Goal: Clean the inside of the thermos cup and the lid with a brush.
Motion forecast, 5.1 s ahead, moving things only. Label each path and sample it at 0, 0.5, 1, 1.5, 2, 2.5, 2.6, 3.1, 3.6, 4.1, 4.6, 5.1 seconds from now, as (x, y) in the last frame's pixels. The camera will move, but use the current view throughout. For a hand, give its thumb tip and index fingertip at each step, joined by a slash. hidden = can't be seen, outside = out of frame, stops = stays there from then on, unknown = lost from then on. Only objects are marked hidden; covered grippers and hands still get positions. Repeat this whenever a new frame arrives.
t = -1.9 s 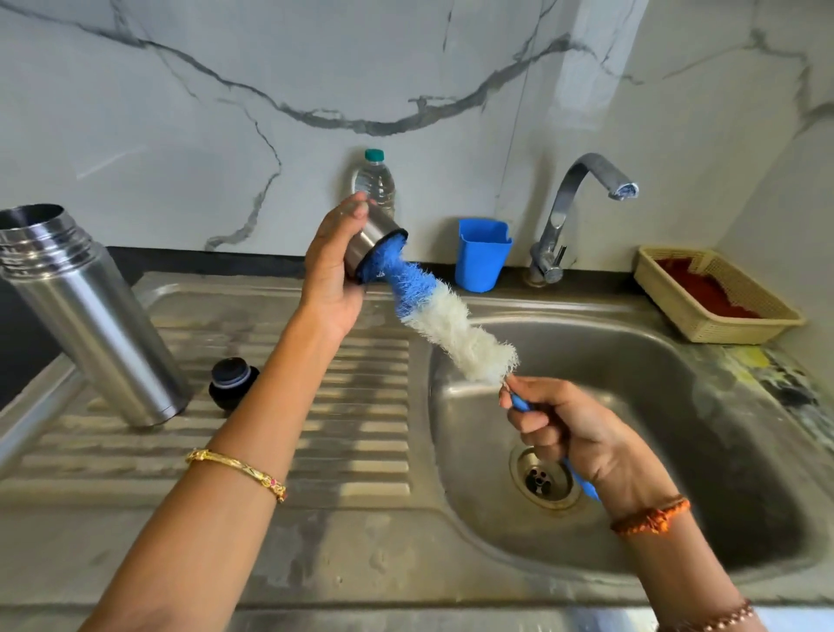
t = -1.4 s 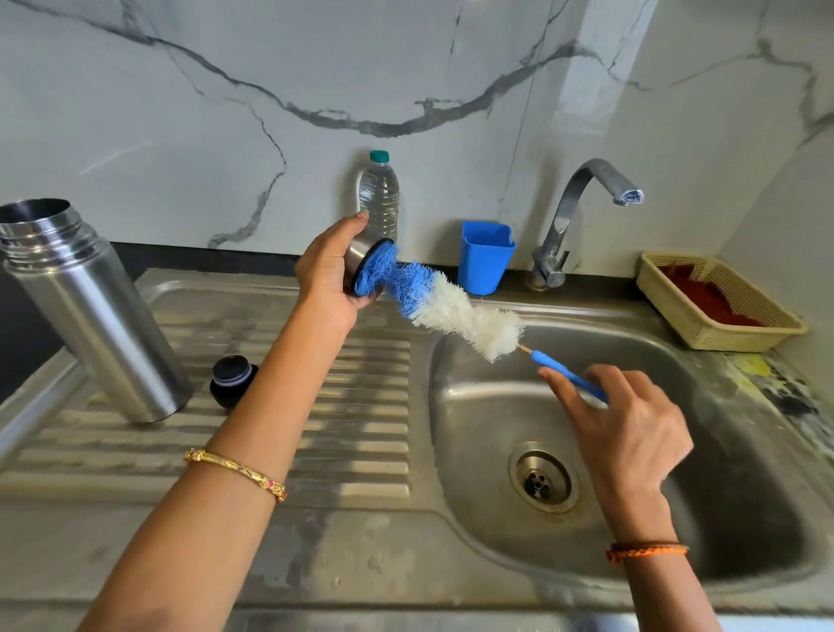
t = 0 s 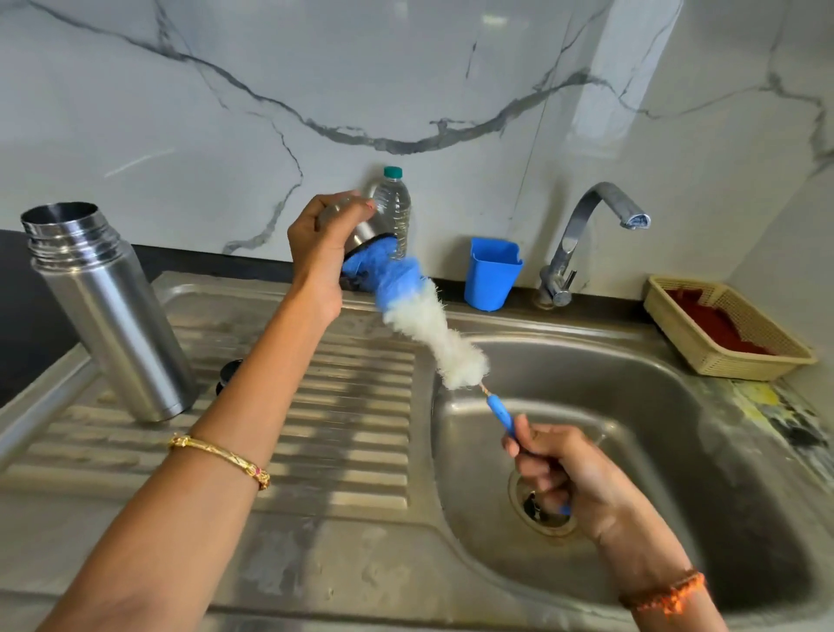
small steel thermos cup lid: (360, 229) (349, 241) (356, 276) (360, 242) (354, 210) (358, 202) (358, 205) (323, 230) (369, 240) (392, 214) (411, 238) (404, 221)
blue and white bottle brush: (453, 354) (444, 351) (472, 366) (475, 333) (468, 321) (478, 315) (476, 314) (482, 349) (475, 337) (493, 317) (490, 328) (493, 351)
left hand: (379, 207)/(365, 199) (354, 219)/(336, 224) (364, 240)/(351, 250) (369, 203)/(354, 211) (359, 178)/(345, 182) (363, 161)/(351, 168) (365, 171)/(351, 175) (292, 200)/(311, 212) (360, 205)/(366, 221) (389, 181)/(373, 191) (409, 224)/(411, 211) (402, 208)/(397, 202)
right hand: (502, 416)/(508, 450) (495, 394)/(507, 441) (528, 402)/(527, 423) (523, 372)/(531, 386) (503, 356)/(521, 392) (517, 346)/(522, 358) (516, 349)/(519, 370) (499, 393)/(512, 434) (494, 378)/(471, 412) (510, 365)/(482, 376) (497, 374)/(475, 378) (505, 412)/(483, 399)

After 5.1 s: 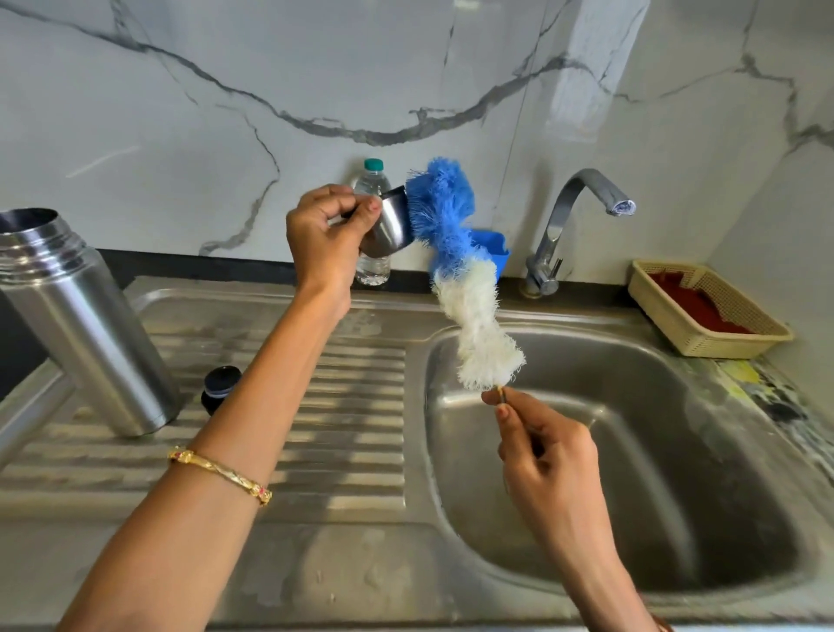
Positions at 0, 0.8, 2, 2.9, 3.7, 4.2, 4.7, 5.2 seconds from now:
small steel thermos cup lid: (386, 223) (397, 234) (397, 242) (402, 238) (413, 229) (384, 220) (375, 204) (388, 207)
blue and white bottle brush: (485, 349) (486, 354) (486, 339) (490, 332) (448, 357) (474, 357) (458, 355) (474, 355)
left hand: (382, 209)/(377, 204) (389, 211)/(384, 210) (363, 231)/(374, 233) (368, 220)/(378, 220) (387, 232)/(386, 238) (342, 244)/(365, 221) (355, 214)/(351, 197) (363, 217)/(362, 203)
right hand: (501, 410)/(479, 398) (495, 400)/(472, 403) (499, 389)/(478, 374) (497, 382)/(473, 373) (469, 395)/(441, 403) (485, 406)/(458, 405) (466, 397)/(446, 415) (486, 399)/(458, 402)

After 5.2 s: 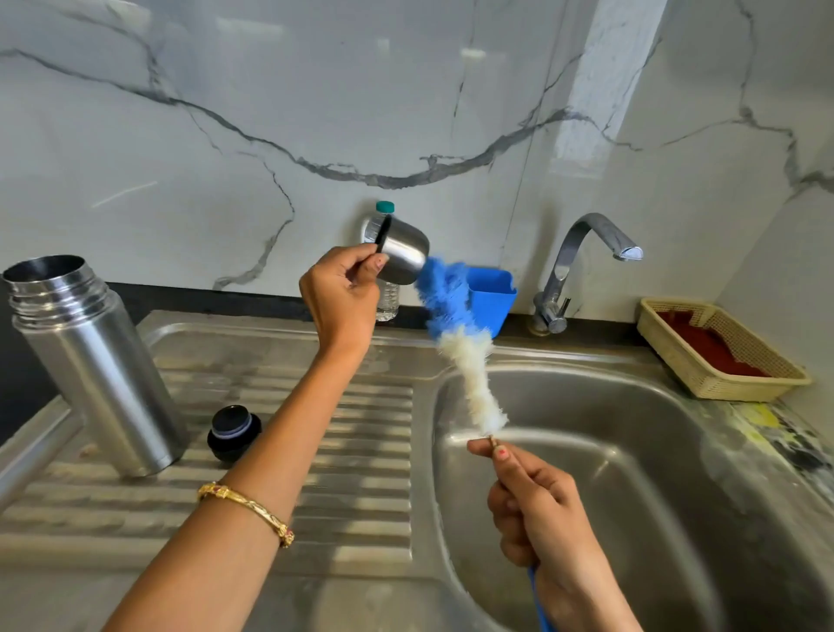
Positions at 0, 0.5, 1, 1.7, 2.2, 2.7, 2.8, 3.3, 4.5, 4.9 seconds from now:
small steel thermos cup lid: (401, 250) (407, 275) (387, 286) (400, 261) (423, 275) (403, 268) (388, 267) (385, 319) (330, 402) (313, 419)
blue and white bottle brush: (482, 403) (494, 375) (470, 405) (488, 357) (454, 412) (465, 422) (475, 427) (460, 413) (483, 460) (468, 486)
left hand: (376, 259)/(377, 245) (393, 280)/(403, 275) (370, 286)/(382, 273) (368, 275)/(366, 259) (399, 291)/(408, 279) (380, 301)/(405, 290) (365, 298)/(388, 288) (364, 319)/(358, 303) (288, 455)/(312, 437) (296, 444)/(314, 426)
right hand: (494, 450)/(465, 452) (504, 420)/(495, 401) (476, 457)/(459, 449) (501, 402)/(475, 401) (474, 455)/(447, 463) (489, 466)/(460, 475) (499, 470)/(470, 476) (471, 451)/(444, 457) (494, 512)/(469, 506) (478, 531)/(472, 528)

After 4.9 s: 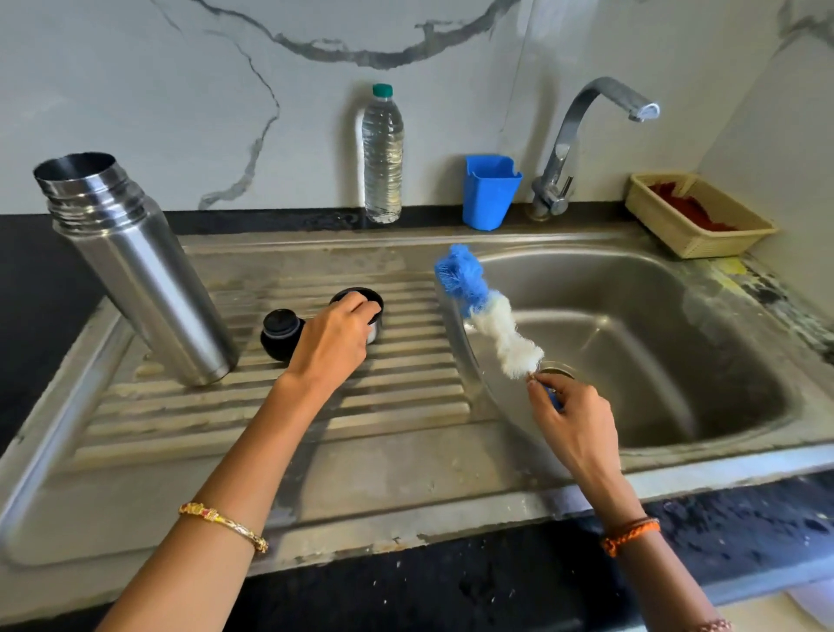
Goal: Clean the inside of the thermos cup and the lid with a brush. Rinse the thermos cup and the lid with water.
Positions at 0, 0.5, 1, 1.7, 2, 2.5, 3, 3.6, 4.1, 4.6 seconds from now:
blue and white bottle brush: (515, 349) (562, 343) (620, 126) (539, 131) (514, 159) (531, 141) (543, 135) stops
chrome faucet handle: (559, 199) (559, 199) (559, 199) (559, 199) (559, 199) (567, 205) (574, 210) (569, 198) (565, 204) (563, 206)
left hand: (355, 333)/(368, 316) (370, 321)/(376, 302) (429, 300)/(423, 286) (454, 296)/(449, 265) (459, 308)/(449, 274) (460, 302)/(449, 271) (456, 340)/(434, 310) stops
right hand: (533, 379)/(523, 380) (596, 366)/(597, 360) (699, 140)/(706, 139) (581, 77)/(568, 79) (544, 124)/(539, 117) (554, 119)/(545, 96) (594, 187)/(570, 220) (567, 190)/(565, 195) (563, 196)/(565, 202) (566, 197)/(558, 207)

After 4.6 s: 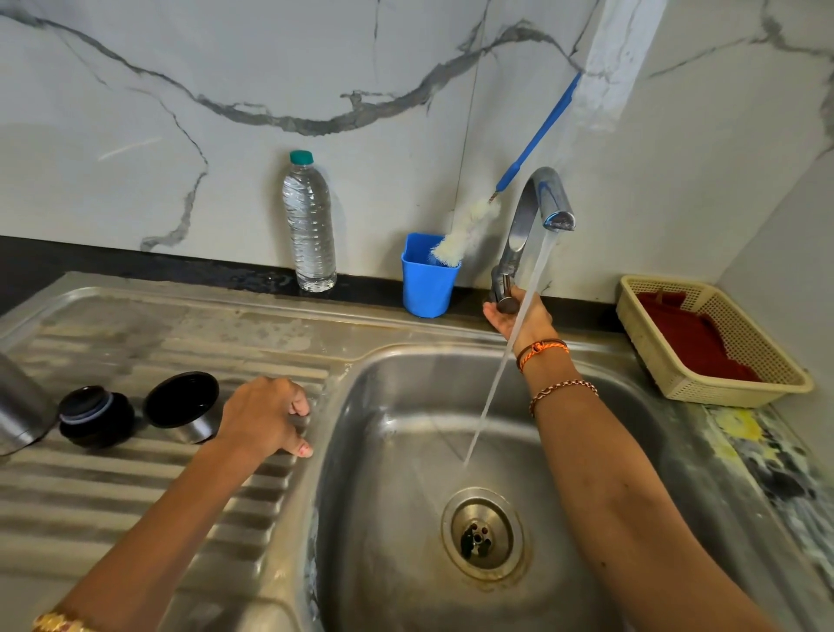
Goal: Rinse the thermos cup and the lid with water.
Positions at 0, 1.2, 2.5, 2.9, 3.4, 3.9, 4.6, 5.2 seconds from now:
tall steel thermos flask: (18, 408) outside (518, 348) (491, 348) (549, 363) (494, 351) (494, 358) (522, 332)
left hand: (310, 450)/(304, 407) outside (443, 328)/(446, 347) (433, 332)/(429, 329) (452, 345)/(457, 347) (417, 342)/(422, 349) (431, 341)/(425, 337) (429, 340)/(450, 350)
right hand: (504, 289)/(499, 298) outside (578, 301)/(573, 304) (532, 314)/(535, 298) (460, 362)/(456, 350) (536, 306)/(523, 305) (530, 321)/(521, 318) (458, 336)/(456, 322)

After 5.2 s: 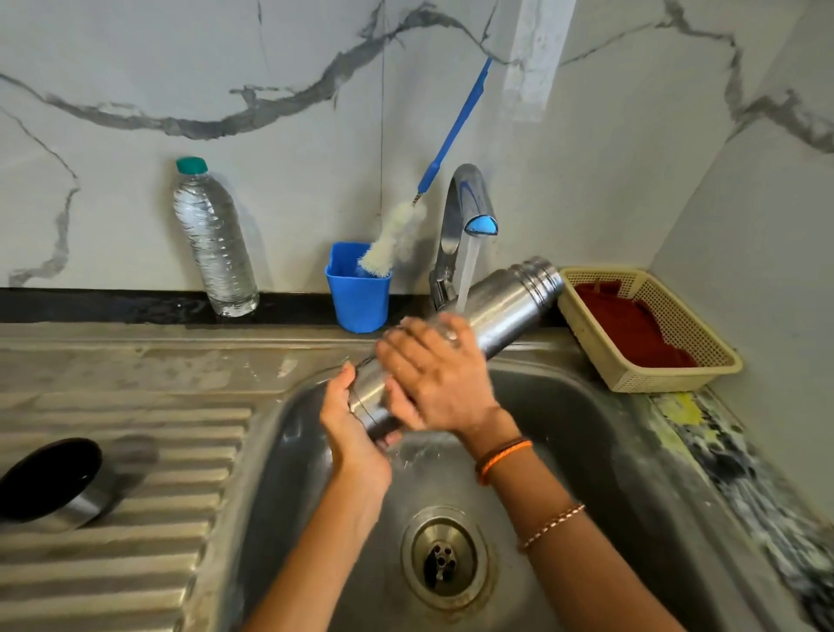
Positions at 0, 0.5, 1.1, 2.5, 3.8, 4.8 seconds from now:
tall steel thermos flask: (459, 343) (415, 356) (410, 379) (375, 371) (536, 373) (512, 401)
left hand: (358, 362)/(381, 372) (333, 378)/(362, 387) (318, 390)/(324, 384) (282, 385)/(282, 368) (465, 308)/(480, 320) (491, 324)/(487, 333)
right hand: (384, 359)/(387, 339) (462, 278)/(460, 276) (467, 291)/(477, 296) (444, 298)/(440, 303) (640, 364)/(635, 374) (584, 405)/(563, 397)

